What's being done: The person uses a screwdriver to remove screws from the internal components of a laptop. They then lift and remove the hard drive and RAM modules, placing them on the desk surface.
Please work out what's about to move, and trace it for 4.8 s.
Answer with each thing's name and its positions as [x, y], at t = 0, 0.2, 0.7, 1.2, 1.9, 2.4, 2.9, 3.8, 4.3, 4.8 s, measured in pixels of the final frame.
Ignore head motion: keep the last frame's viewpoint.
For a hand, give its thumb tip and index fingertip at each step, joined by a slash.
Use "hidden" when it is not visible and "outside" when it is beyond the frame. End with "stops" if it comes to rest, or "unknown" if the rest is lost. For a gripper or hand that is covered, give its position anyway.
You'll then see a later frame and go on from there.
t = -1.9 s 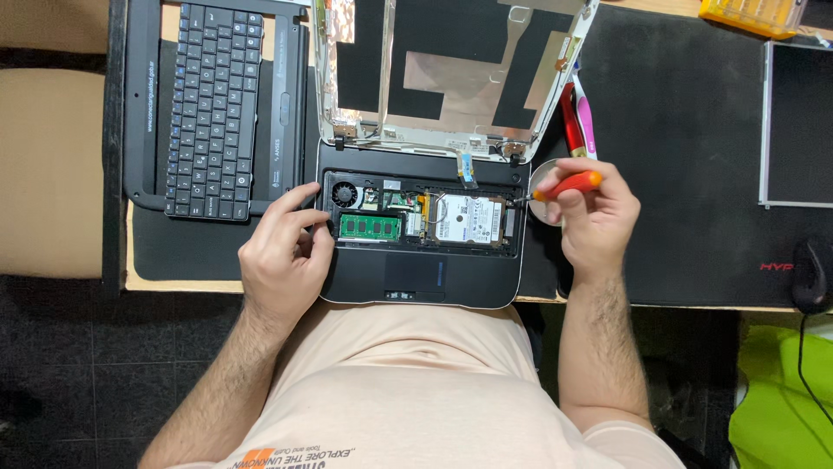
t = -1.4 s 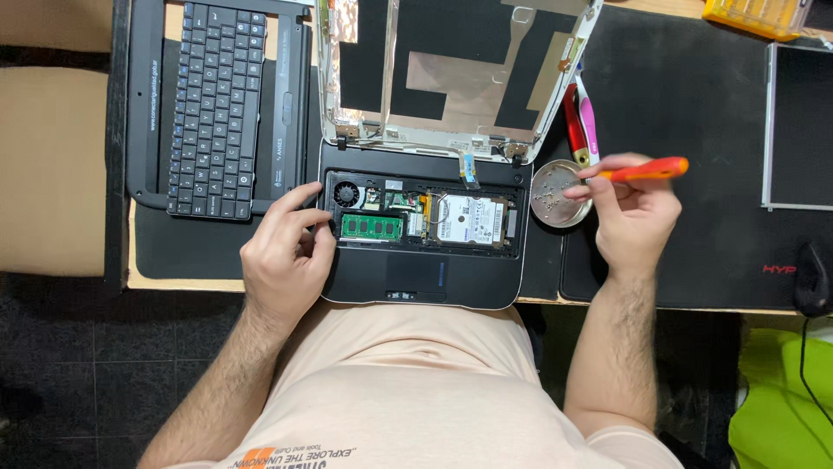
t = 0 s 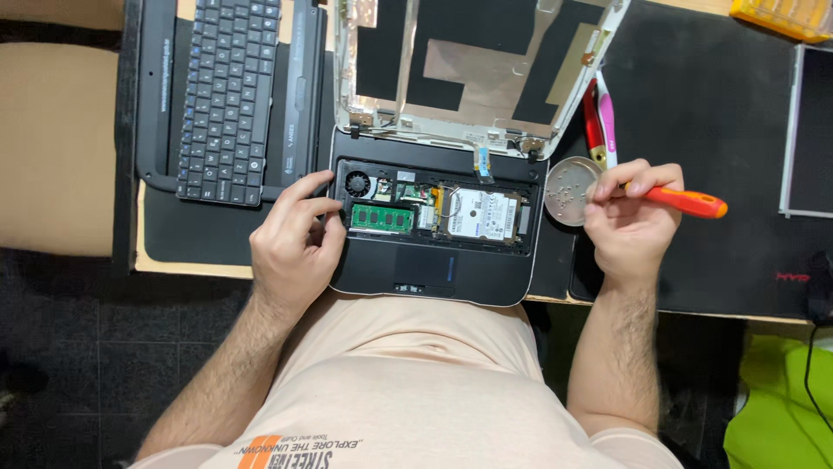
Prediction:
red and orange screwdriver: [661, 195] [608, 210] [476, 158] [463, 170] [467, 169] [463, 170] [460, 171] [465, 177] [462, 170] [467, 176]
right hand: [587, 200]/[635, 192] [525, 221]/[574, 210] [459, 170]/[478, 107] [452, 172]/[477, 144] [452, 173]/[479, 145] [449, 176]/[474, 148] [475, 164]/[463, 157] [466, 181]/[471, 159] [479, 162]/[457, 153] [481, 175]/[471, 142]

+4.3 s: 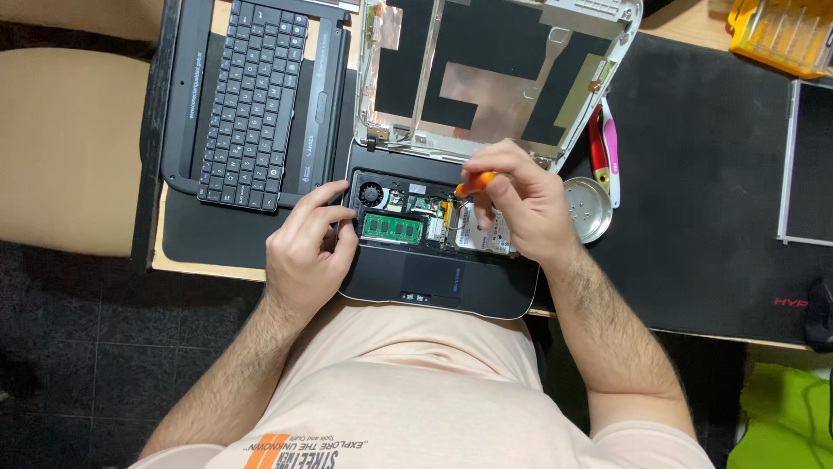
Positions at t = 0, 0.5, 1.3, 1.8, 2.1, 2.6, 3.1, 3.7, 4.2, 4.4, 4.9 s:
right hand: [488, 177]/[467, 168] [490, 190]/[481, 159] [477, 198]/[483, 175] [488, 184]/[470, 175] [483, 189]/[472, 175] [486, 182]/[476, 161] [487, 181]/[473, 160] [490, 177]/[467, 151] [468, 196]/[482, 163] [484, 177]/[466, 144] [473, 180]/[475, 154]

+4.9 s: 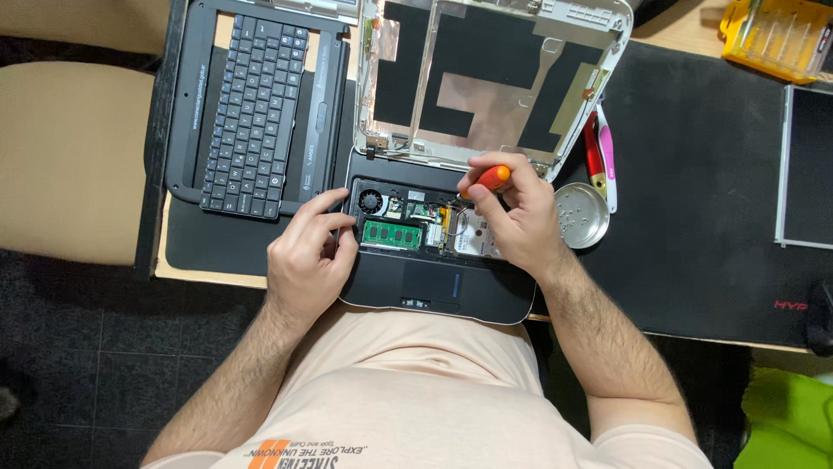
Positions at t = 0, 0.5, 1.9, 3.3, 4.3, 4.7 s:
right hand: [470, 186]/[472, 161] [469, 186]/[471, 161] [467, 187]/[468, 163] [465, 188]/[466, 165] [458, 206]/[480, 178] [461, 200]/[475, 170]

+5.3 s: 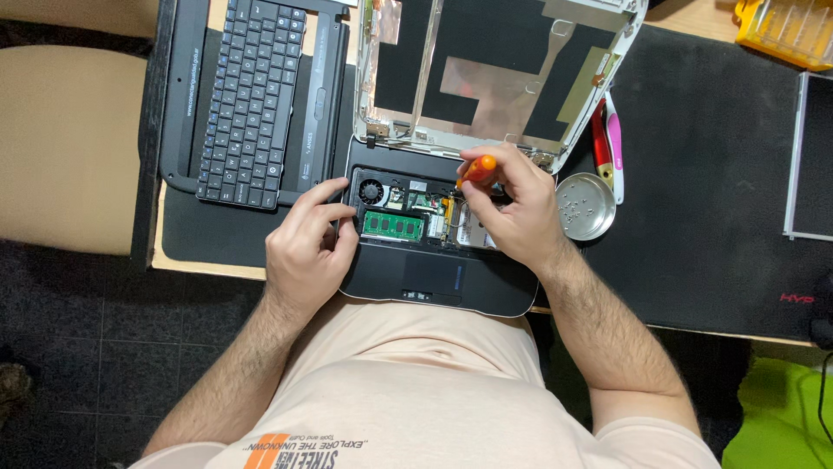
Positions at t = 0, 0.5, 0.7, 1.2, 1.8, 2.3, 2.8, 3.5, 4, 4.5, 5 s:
red and orange screwdriver: [475, 172] [475, 184] [479, 175] [479, 175] [485, 167] [501, 162] [642, 187] [650, 195] [630, 209] [537, 226] [471, 231]
right hand: [463, 180]/[463, 152] [460, 188]/[466, 171] [470, 189]/[466, 148] [464, 178]/[463, 152] [472, 173]/[479, 165] [479, 171]/[486, 159] [619, 179]/[634, 177] [639, 183]/[642, 188] [601, 200]/[612, 202] [509, 230]/[563, 191] [450, 235]/[464, 210]

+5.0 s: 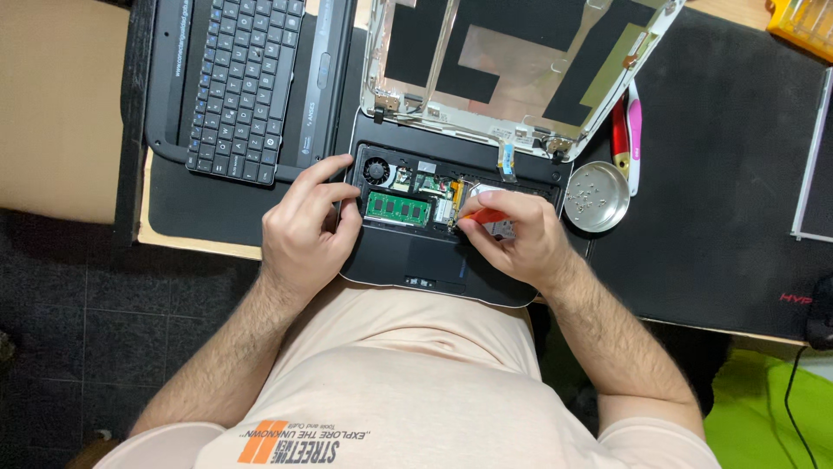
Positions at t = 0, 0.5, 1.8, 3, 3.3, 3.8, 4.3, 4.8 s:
red and orange screwdriver: [482, 218] [476, 222] [472, 234] [466, 223] [464, 222] [469, 221] [471, 226] [466, 217]
right hand: [458, 221]/[476, 196] [459, 225]/[471, 206] [473, 252]/[459, 230] [481, 211]/[446, 217] [475, 222]/[447, 217] [484, 212]/[447, 196] [468, 241]/[459, 213] [480, 210]/[444, 203]

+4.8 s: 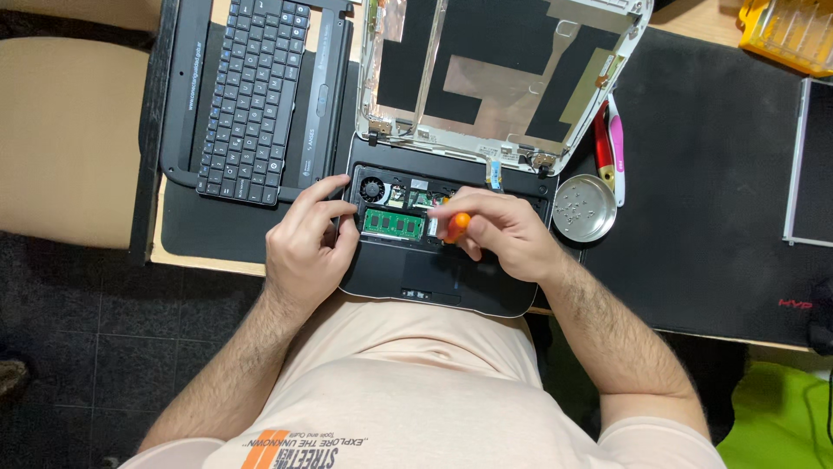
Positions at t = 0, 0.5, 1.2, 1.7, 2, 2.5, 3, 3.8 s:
red and orange screwdriver: [456, 228] [462, 225] [471, 214] [642, 199] [658, 198] [525, 269] [472, 259] [464, 258]
left hand: [341, 212]/[352, 211] [343, 213]/[354, 212] [340, 212]/[352, 211] [341, 213]/[349, 214] [340, 213]/[348, 213] [358, 224]/[367, 220] [430, 247]/[433, 233] [432, 248]/[436, 227]
right hand: [468, 220]/[435, 216] [451, 249]/[445, 208] [474, 219]/[452, 194] [601, 202]/[645, 185] [623, 188]/[630, 200] [492, 233]/[483, 225] [457, 226]/[459, 220] [447, 221]/[454, 218]

